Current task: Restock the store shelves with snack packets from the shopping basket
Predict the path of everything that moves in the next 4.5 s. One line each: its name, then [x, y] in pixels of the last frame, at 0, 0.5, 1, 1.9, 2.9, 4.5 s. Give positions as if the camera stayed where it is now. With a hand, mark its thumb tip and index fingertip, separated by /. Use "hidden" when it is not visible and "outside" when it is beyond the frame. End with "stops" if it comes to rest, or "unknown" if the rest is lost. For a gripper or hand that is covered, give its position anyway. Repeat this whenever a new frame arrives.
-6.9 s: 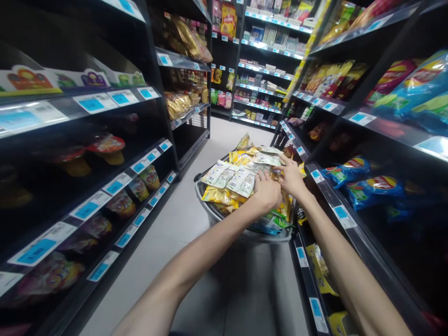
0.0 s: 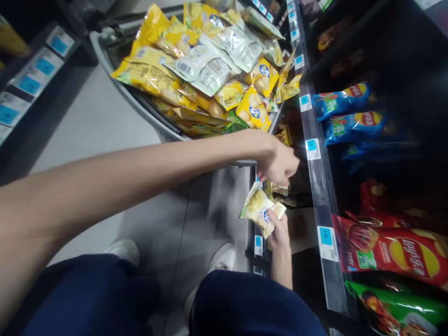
pale yellow snack packet: [261, 209] [275, 204] [285, 200] [282, 196] [283, 197] hidden
pale yellow snack packet: [204, 67] [204, 67] [204, 67] [204, 67] [204, 67] [294, 182]
left hand: [287, 165]/[286, 164] [293, 167]/[296, 170] [282, 163]/[288, 169] [282, 159]/[288, 167] [304, 119]/[303, 127] unknown

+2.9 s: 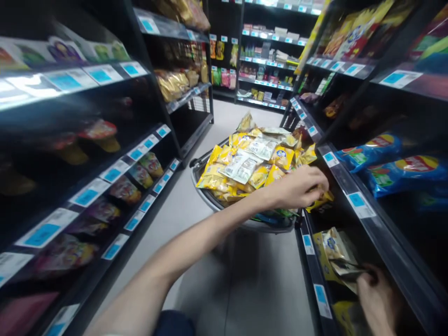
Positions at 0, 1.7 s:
pale yellow snack packet: [240, 167] [343, 251]
right hand: [366, 273]/[361, 265] [349, 277]/[337, 251]

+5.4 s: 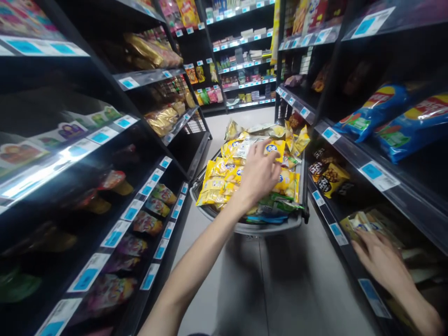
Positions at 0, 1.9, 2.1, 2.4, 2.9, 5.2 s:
pale yellow snack packet: [243, 148] [394, 233] [384, 231] [373, 228] [358, 226] hidden
left hand: [278, 162]/[282, 158] [370, 245]/[373, 243] [366, 248]/[370, 246] [360, 255]/[368, 253] [364, 256]/[366, 253] [328, 301]/[324, 304]
right hand: [354, 242]/[352, 232] [391, 234]/[420, 231] unknown

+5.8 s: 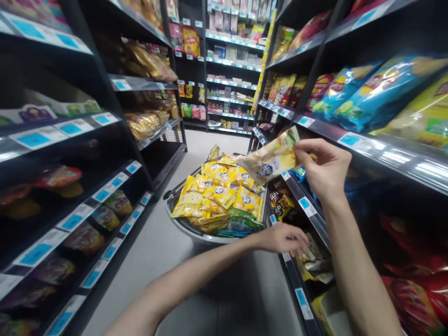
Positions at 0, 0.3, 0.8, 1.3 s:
pale yellow snack packet: [270, 158] [284, 148] [261, 175] [274, 163]
left hand: [304, 248]/[309, 248] [279, 172]/[272, 166] [255, 152]/[247, 155] [274, 189]/[265, 173]
right hand: [294, 148]/[295, 147] [304, 149]/[317, 146] [279, 212]/[265, 192] [286, 158]/[283, 154]

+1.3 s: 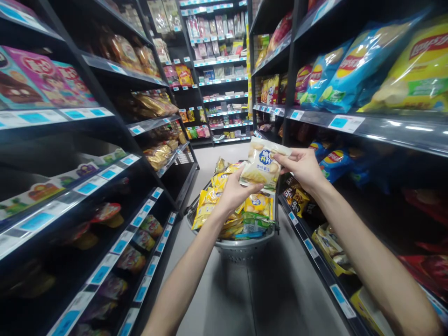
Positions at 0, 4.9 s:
left hand: [269, 186]/[260, 173] [232, 194]/[234, 194]
right hand: [271, 156]/[271, 152] [270, 182]/[271, 175]

